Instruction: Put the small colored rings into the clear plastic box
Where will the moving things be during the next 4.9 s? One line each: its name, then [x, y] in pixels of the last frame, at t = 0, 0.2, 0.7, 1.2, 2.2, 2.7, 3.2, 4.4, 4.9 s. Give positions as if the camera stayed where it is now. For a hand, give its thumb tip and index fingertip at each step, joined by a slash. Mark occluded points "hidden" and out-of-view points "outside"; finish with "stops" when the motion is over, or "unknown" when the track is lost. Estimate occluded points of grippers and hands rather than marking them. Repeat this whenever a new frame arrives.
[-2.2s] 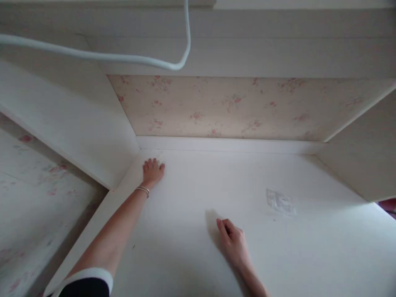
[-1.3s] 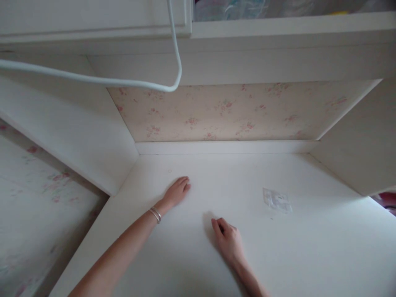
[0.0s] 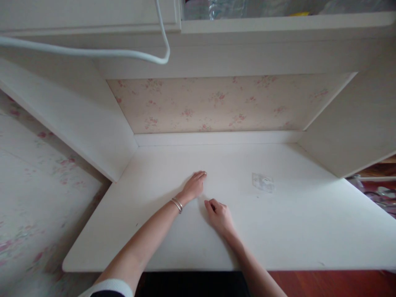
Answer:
left hand: [204, 181]/[210, 176] [209, 183]/[212, 176] [189, 188]/[194, 186] [199, 187]/[201, 182] [200, 192]/[203, 187] [197, 189]/[199, 191] [195, 188]/[198, 188] [190, 185]/[194, 182] [193, 184]/[195, 182]

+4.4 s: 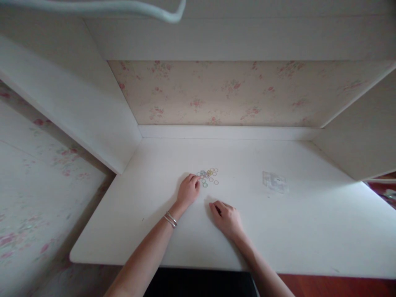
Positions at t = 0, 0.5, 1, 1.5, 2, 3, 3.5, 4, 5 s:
small pink ring: hidden hidden [199, 181] [192, 192] [183, 204] stops
small pink ring: [216, 182] [216, 182] [216, 182] [216, 182] [216, 184] [181, 205] [181, 206] hidden hidden
small pink ring: hidden hidden hidden hidden hidden hidden hidden [201, 178] [183, 205]
left hand: [198, 182]/[202, 179] [201, 181]/[203, 178] [200, 181]/[201, 182] [183, 208]/[186, 209] [177, 207]/[180, 207] [175, 206]/[178, 205] [177, 204]/[180, 204] [201, 182]/[204, 181] [181, 205]/[183, 206]
right hand: [213, 204]/[213, 212] [213, 205]/[213, 213] [213, 205]/[213, 212] [220, 194]/[219, 198] [219, 187]/[217, 186] [185, 207]/[184, 208] [208, 207]/[205, 208] [230, 208]/[227, 207] [231, 208]/[227, 207]

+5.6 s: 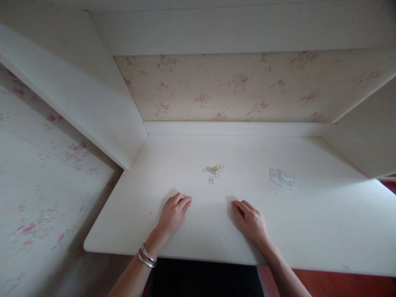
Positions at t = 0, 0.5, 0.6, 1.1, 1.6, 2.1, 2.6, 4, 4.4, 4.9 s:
small pink ring: [217, 176] [217, 176] [217, 176] [218, 177] [214, 183] [188, 199] [189, 198] hidden hidden hidden
small pink ring: hidden hidden hidden hidden hidden hidden hidden [221, 172] [194, 195] [192, 197]
left hand: [190, 203]/[192, 201] [190, 201]/[192, 203] [190, 201]/[192, 201] [186, 199]/[189, 198] [181, 194]/[184, 194] [180, 194]/[183, 193] [180, 193]/[183, 193] [222, 178]/[223, 180] [192, 197]/[194, 198] [189, 202]/[192, 201]
right hand: [236, 206]/[232, 206] [234, 201]/[230, 201] [231, 195]/[227, 193] [220, 179]/[218, 180] [216, 186]/[215, 187] [192, 202]/[190, 203] [223, 202]/[219, 202] [232, 200]/[226, 201] [232, 203]/[227, 202] [231, 204]/[227, 202]

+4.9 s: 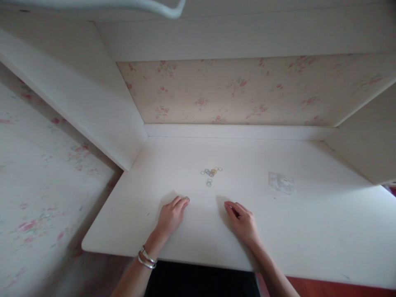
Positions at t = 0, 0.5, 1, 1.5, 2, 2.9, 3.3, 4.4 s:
small pink ring: [220, 169] [220, 169] [221, 175] [202, 196] [186, 202] hidden hidden hidden
small yellow ring: hidden hidden hidden hidden hidden hidden [215, 170] [193, 202]
left hand: [186, 204]/[189, 203] [184, 200]/[187, 199] [185, 198]/[186, 200] [186, 200]/[188, 200] [181, 196]/[184, 197] [178, 194]/[182, 194] stops
right hand: [228, 207]/[224, 206] [220, 187]/[218, 182] [223, 176]/[221, 178] [204, 197]/[202, 199] [191, 205]/[188, 206] [209, 186]/[207, 187] [220, 173]/[216, 170] [196, 203]/[193, 204]

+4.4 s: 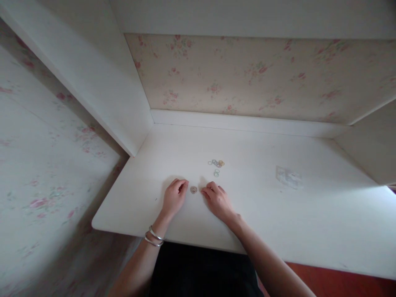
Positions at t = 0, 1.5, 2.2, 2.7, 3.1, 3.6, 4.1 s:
small yellow ring: hidden hidden [220, 163] [223, 164] [223, 164] [213, 181] [203, 189]
left hand: [187, 183]/[190, 183] [219, 163]/[218, 163] [214, 161]/[214, 162] [224, 164]/[222, 166] [224, 164]/[223, 166] [211, 184]/[211, 185] [199, 196]/[205, 189]
right hand: [204, 192]/[201, 192] [230, 203]/[223, 203] [229, 203]/[223, 203] [228, 202]/[223, 203] [228, 203]/[223, 203] [226, 204]/[221, 204] [225, 203]/[221, 204]

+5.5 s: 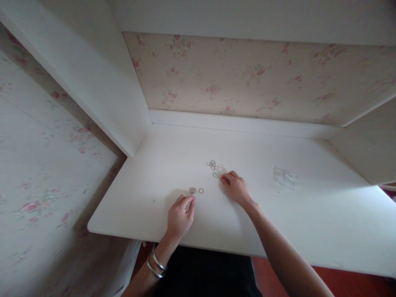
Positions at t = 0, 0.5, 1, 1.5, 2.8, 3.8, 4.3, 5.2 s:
small yellow ring: [220, 177] [209, 188] [200, 191] [202, 191] hidden hidden hidden hidden
small yellow ring: [221, 166] [221, 166] [221, 166] [221, 166] [221, 166] [221, 166] [226, 174] [201, 192]
left hand: [194, 201]/[196, 199] [194, 201]/[197, 200] [194, 202]/[197, 201] [209, 172]/[211, 172] [198, 190]/[200, 186] [195, 206]/[200, 202] [202, 208]/[204, 201] [200, 205]/[200, 200]
right hand: [224, 179]/[222, 180] [212, 190]/[208, 191] [206, 193]/[202, 194] [213, 193]/[208, 189] [214, 191]/[210, 189] [226, 172]/[222, 168] [229, 174]/[227, 177] [206, 197]/[203, 198]

